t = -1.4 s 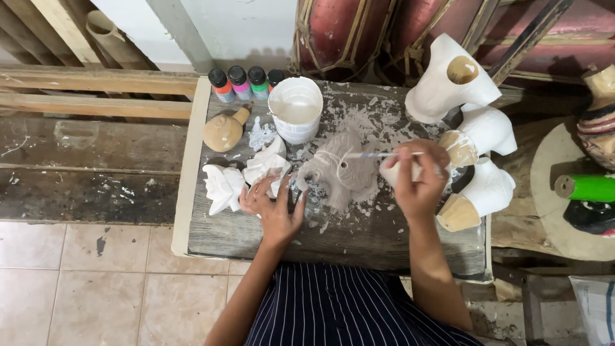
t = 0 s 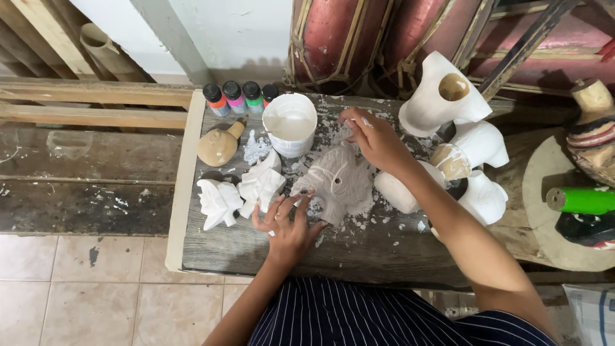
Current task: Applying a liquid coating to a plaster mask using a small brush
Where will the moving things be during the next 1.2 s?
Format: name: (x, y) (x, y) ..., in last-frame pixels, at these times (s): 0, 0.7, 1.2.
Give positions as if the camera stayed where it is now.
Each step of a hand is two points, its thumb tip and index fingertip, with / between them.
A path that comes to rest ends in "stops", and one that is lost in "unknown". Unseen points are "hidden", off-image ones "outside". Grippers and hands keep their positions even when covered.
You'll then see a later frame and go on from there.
small thin paintbrush: hidden (358, 83) (350, 61)
grayish plaster mask: (332, 181) (349, 151) (351, 128)
left hand: (328, 220)/(307, 200) (349, 190)/(337, 165) (349, 150)/(360, 141)
right hand: (350, 124)/(339, 124) (364, 86)/(356, 85) (356, 67)/(351, 67)

